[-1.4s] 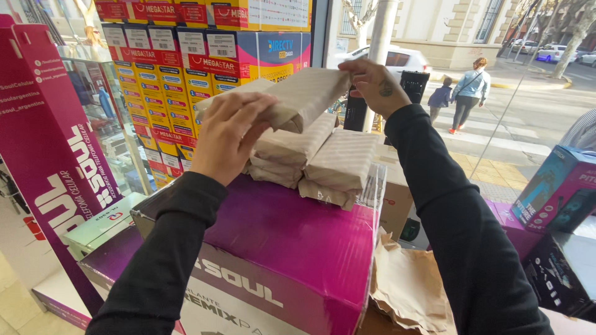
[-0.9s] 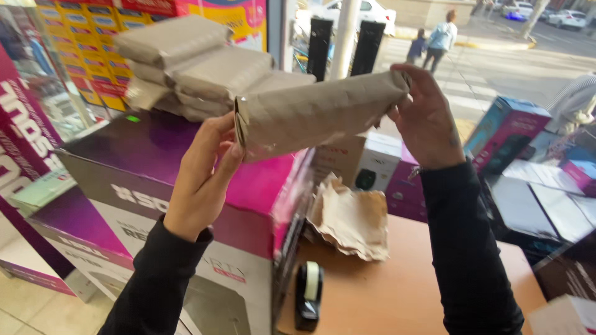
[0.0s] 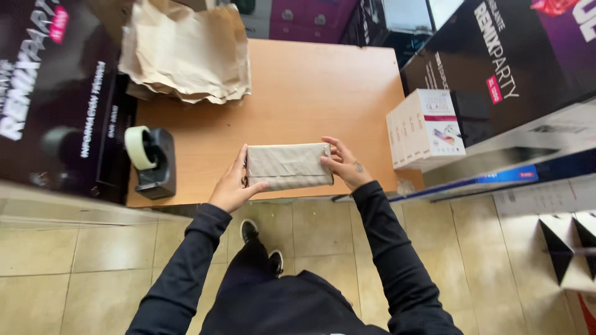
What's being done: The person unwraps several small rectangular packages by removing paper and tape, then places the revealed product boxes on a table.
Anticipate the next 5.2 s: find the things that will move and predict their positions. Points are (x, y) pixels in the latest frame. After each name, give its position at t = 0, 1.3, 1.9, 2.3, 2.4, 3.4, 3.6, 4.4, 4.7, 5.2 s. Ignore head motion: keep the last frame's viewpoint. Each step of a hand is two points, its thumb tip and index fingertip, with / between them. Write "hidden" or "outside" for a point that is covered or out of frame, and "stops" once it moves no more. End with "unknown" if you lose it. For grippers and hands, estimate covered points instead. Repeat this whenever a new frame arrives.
striped brown wrapping paper: (289, 166) (291, 155) (291, 153) (292, 153) (292, 153) (310, 146) (309, 147) (294, 151) stops
left hand: (269, 184)/(246, 143) (323, 162)/(311, 135) (323, 163)/(311, 135) (323, 164)/(311, 135) (323, 164)/(311, 136) (332, 156)/(318, 130) (328, 153)/(306, 128) (255, 160)/(259, 146) (263, 166)/(260, 146) (254, 170)/(257, 150)
right hand: (319, 158)/(323, 138) (317, 157)/(323, 154) (323, 155)/(327, 150) (328, 152)/(329, 152) (331, 153)/(331, 154) (405, 197)/(417, 213) (421, 193)/(428, 207) (267, 169)/(268, 145) (265, 179)/(265, 146) (263, 181)/(264, 147)

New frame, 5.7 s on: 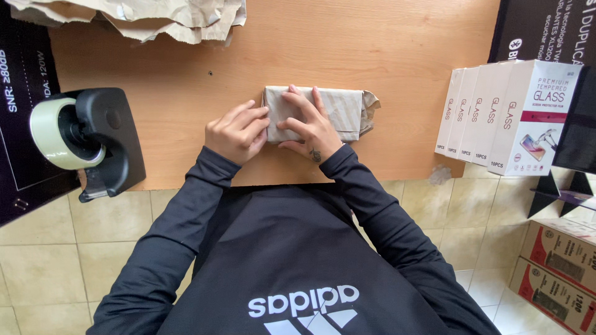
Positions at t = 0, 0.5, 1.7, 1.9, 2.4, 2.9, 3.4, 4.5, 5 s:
left hand: (263, 124)/(266, 124) (264, 124)/(260, 123) (269, 129)/(265, 129) (269, 128)/(264, 128) (270, 127)/(268, 124) (270, 126)/(272, 126) (262, 112)/(260, 111) (266, 127)/(267, 121) (273, 117)/(271, 114)
right hand: (274, 145)/(281, 126) (277, 145)/(283, 131) (281, 148)/(289, 137) stops

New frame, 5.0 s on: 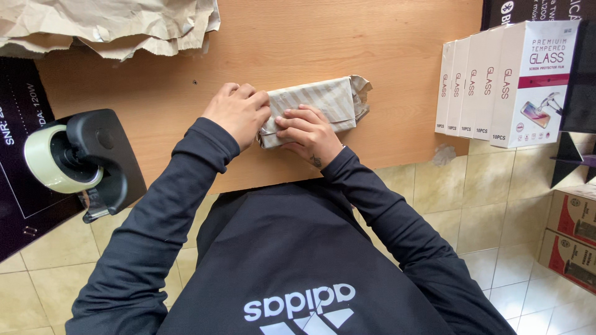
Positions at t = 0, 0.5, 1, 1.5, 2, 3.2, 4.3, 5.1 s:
striped brown wrapping paper: (308, 110) (308, 111) (309, 111) (309, 110) (309, 110) (327, 116) (317, 112) (266, 112)
left hand: (262, 119)/(260, 115) (269, 119)/(267, 115) (274, 118)/(269, 112) (272, 131)/(271, 103) (276, 136)/(275, 121) (356, 139)/(359, 133) (306, 139)/(307, 85) (291, 136)/(264, 82)
right hand: (276, 145)/(281, 135) (277, 147)/(281, 134) (266, 131)/(280, 123) (272, 127)/(279, 129) (274, 138)/(281, 140) (460, 167)/(462, 165) (346, 161)/(348, 156) (287, 124)/(296, 96)

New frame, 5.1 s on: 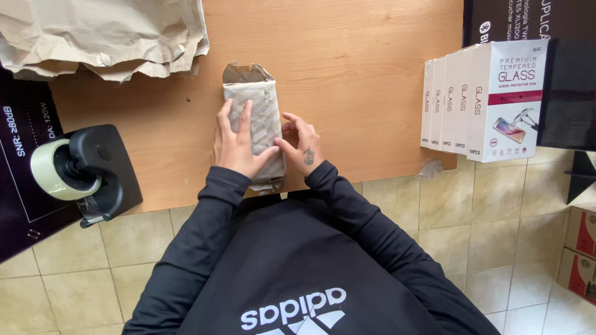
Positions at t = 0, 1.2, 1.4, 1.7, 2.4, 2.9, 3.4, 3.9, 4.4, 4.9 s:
striped brown wrapping paper: (253, 128) (278, 149) (275, 153) (266, 153) (263, 155) (258, 145) (268, 144) (271, 142) (273, 142) (276, 147)
piece of clear tape: hidden (270, 138) (267, 142) hidden hidden hidden (261, 140) (266, 143) (270, 145) (281, 132)
left hand: (276, 151)/(250, 102) (262, 145)/(260, 120) (263, 156)/(257, 120) (257, 141)/(238, 135) (249, 138)/(243, 135) (255, 148)/(249, 141) (256, 144)/(259, 134) (260, 146)/(257, 145) (268, 160)/(262, 148) (266, 162)/(262, 148)
right hand: (274, 139)/(283, 113) (289, 145)/(288, 118) (284, 148)/(283, 120) (273, 154)/(271, 124) (273, 146)/(268, 125) (255, 147)/(261, 141) (261, 141)/(263, 140) (272, 143)/(272, 144) (273, 143)/(273, 146) (282, 128)/(281, 130)

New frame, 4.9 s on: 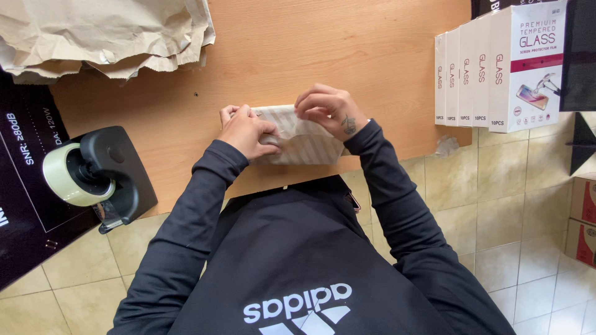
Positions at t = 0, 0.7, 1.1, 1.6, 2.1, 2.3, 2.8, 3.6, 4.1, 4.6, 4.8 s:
striped brown wrapping paper: (291, 135) (287, 128) (284, 127) (287, 128) (287, 135) (284, 138) (285, 141) (295, 142) (292, 131) (303, 124) (307, 122)
white tempered glass box: hidden hidden hidden hidden (281, 149) (275, 151) (282, 143) (295, 130) (306, 118) (310, 122) (320, 117)
piece of clear tape: (296, 117) (443, 152) (442, 147) (453, 151) hidden hidden hidden hidden hidden hidden hidden
left hand: (279, 152)/(273, 137) (278, 145)/(265, 132) (275, 144)/(254, 134) (274, 147)/(258, 139) (274, 166)/(273, 163) (283, 175)/(271, 163) (263, 177)/(236, 138) (252, 89)/(267, 89) (249, 159)/(256, 105) (252, 158)/(215, 89) (249, 154)/(240, 86)
right hand: (298, 113)/(297, 115) (444, 152)/(446, 156) (444, 147)/(467, 161) (465, 155)/(464, 157) (299, 154)/(305, 152) (290, 166)/(298, 164) (310, 168)/(301, 135) (294, 164)/(310, 139) (308, 146)/(313, 112) (322, 104)/(330, 67) (325, 135)/(335, 74)

